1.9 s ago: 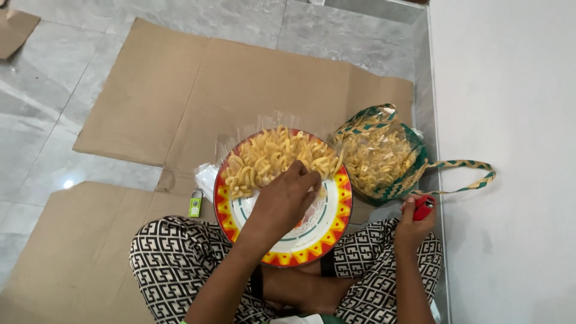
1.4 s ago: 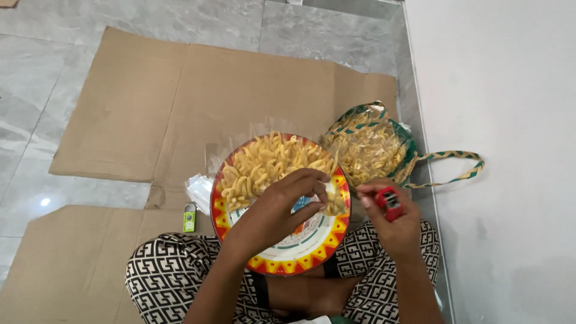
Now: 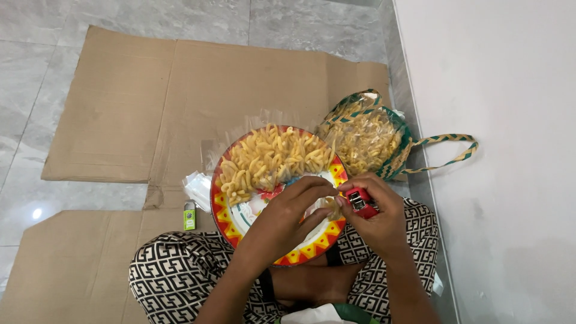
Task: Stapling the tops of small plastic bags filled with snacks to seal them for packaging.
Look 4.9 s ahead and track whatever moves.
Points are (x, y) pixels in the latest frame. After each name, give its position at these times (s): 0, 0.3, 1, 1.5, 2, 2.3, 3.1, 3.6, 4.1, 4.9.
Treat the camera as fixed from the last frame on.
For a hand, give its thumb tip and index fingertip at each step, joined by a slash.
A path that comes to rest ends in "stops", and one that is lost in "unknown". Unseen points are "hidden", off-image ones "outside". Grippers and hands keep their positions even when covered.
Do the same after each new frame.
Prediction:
red stapler: (361, 202) (359, 204) (363, 198) (375, 198) (381, 195) (386, 192) (364, 201) (352, 198) (319, 209) (335, 199)
small clear snack bag: (330, 207) (332, 203) (337, 200) (344, 205) (344, 209) (342, 205) (323, 190) (311, 186) (291, 189) (315, 191)
left hand: (331, 213)/(335, 193) (333, 212)/(339, 188) (337, 212)/(347, 185) (343, 218)/(334, 204) (340, 206)/(333, 174) (338, 200)/(332, 171) (318, 183)/(310, 164) (293, 168)/(301, 165) (271, 171)/(282, 169) (317, 181)/(320, 178)
right hand: (337, 198)/(342, 190) (340, 193)/(343, 184) (344, 200)/(351, 185) (356, 190)/(356, 192) (360, 190)/(360, 192) (362, 191)/(359, 189) (342, 201)/(342, 197) (332, 198)/(331, 198) (301, 211)/(302, 208) (334, 212)/(330, 188)

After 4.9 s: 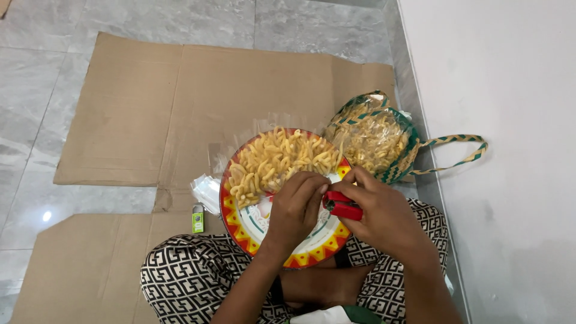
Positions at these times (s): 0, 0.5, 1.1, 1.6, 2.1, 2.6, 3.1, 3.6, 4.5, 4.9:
red stapler: (342, 205) (351, 213) (347, 217) (364, 206) (374, 208) (373, 212) (397, 197) (388, 198) (379, 198) (385, 200)
small clear snack bag: (322, 197) hidden hidden (323, 199) (326, 198) (325, 196) (332, 199) (342, 205) (335, 212) (341, 217)
left hand: (324, 187)/(327, 184) (330, 187)/(334, 185) (330, 190)/(335, 186) (336, 213)/(338, 186) (337, 212)/(337, 185) (338, 211)/(336, 181) (345, 214)/(340, 184) (336, 202)/(342, 181) (323, 189)/(317, 184) (328, 192)/(352, 198)
right hand: (342, 218)/(337, 194) (343, 218)/(335, 205) (344, 224)/(333, 210) (353, 212)/(343, 195) (367, 217)/(350, 193) (368, 220)/(350, 195) (368, 197)/(370, 187) (361, 194)/(362, 196) (355, 189)/(355, 192) (361, 191)/(361, 194)

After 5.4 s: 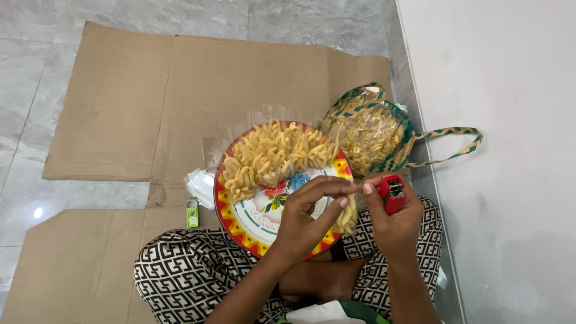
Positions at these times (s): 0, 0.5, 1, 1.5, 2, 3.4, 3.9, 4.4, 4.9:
red stapler: (392, 193) (403, 186) (399, 171) (407, 183) (401, 184) (373, 193) (370, 194) (400, 178) (404, 184)
small clear snack bag: (347, 213) (332, 199) (336, 204) (347, 205) (345, 209) (333, 208) (333, 207) (349, 206) (345, 206)
left hand: (347, 200)/(354, 188) (332, 197)/(336, 180) (333, 210)/(342, 189) (342, 218)/(350, 203) (345, 220)/(353, 206) (353, 218)/(348, 195) (353, 217)/(348, 197) (354, 205)/(354, 189) (346, 201)/(350, 198)
right hand: (369, 185)/(368, 187) (434, 168)/(405, 170) (423, 165)/(396, 149) (389, 201)/(400, 160) (382, 206)/(400, 163) (356, 212)/(365, 184) (352, 212)/(360, 189) (384, 189)/(395, 171) (394, 198)/(404, 167)

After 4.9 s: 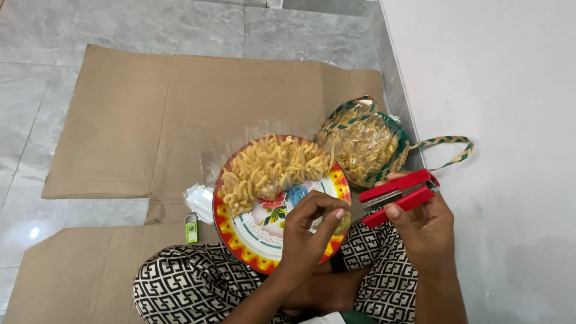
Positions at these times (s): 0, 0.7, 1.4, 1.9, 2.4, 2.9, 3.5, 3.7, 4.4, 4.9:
red stapler: (399, 196) (392, 194) (391, 195) (373, 203) (364, 203) (388, 195) (389, 198) (388, 196) (386, 196) (371, 207)
small clear snack bag: (342, 220) (336, 222) (330, 225) (330, 223) (325, 218) (341, 221) (331, 220) stops
left hand: (342, 215)/(346, 211) (352, 224)/(350, 216) (353, 226)/(351, 217) (355, 228)/(350, 201) (346, 223)/(342, 208) (347, 215)/(344, 208) (348, 219)/(347, 211) (347, 220)/(347, 212) (351, 224)/(348, 208) (347, 229)/(345, 203)
right hand: (390, 210)/(399, 179) (378, 211)/(394, 179) (373, 216)/(389, 184) (355, 223)/(365, 192) (347, 222)/(355, 196) (375, 208)/(385, 184) (371, 210)/(388, 179) (370, 208)/(387, 179) (367, 207)/(383, 185) (354, 223)/(367, 196)

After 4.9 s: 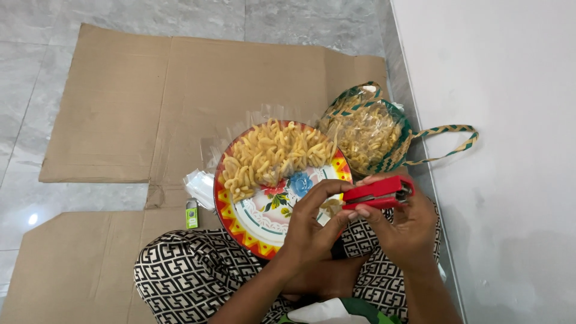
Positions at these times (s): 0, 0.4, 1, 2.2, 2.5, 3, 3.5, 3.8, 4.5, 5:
red stapler: (377, 193) (375, 186) (427, 175) (429, 152) (410, 156) (390, 159) (384, 156) (389, 157) (351, 153) (321, 167)
small clear snack bag: (332, 207) (329, 205) (341, 204) (399, 156) (386, 160) (375, 163) hidden hidden hidden hidden
left hand: (351, 215)/(350, 189) (351, 208)/(347, 181) (353, 213)/(356, 193) (101, 176)/(86, 165) (118, 169)/(104, 159) (124, 166)/(108, 156) (125, 167)/(107, 159) (128, 168)/(112, 156) (231, 147)/(230, 132) (242, 150)/(247, 135)
right hand: (359, 209)/(373, 182) (355, 196)/(367, 177) (431, 169)/(423, 153) (415, 152)/(414, 149) (399, 157)/(401, 158) (383, 163)/(384, 164) (378, 161)/(385, 167) (381, 163)/(384, 167) (333, 156)/(334, 147) (311, 171)/(304, 159)

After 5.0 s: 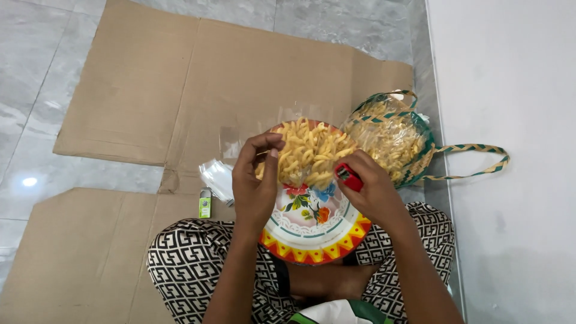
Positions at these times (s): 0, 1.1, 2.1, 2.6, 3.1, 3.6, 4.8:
red stapler: (349, 177) (412, 211) (412, 207) (421, 211) (424, 209) (426, 196) (451, 217)
small clear snack bag: (313, 169) (363, 217) (367, 207) (373, 222) (381, 221) (376, 215) (371, 228)
left hand: (274, 153)/(281, 138) (362, 204)/(365, 199) (355, 201)/(353, 199) (363, 201)/(385, 211) (383, 217)/(386, 201) (380, 213)/(385, 199) (388, 232)/(394, 220)
right hand: (338, 180)/(333, 167) (377, 216)/(385, 208) (384, 201)/(390, 198) (394, 199)/(397, 202) (436, 191)/(421, 191) (466, 195)/(437, 185) (428, 229)/(457, 196)

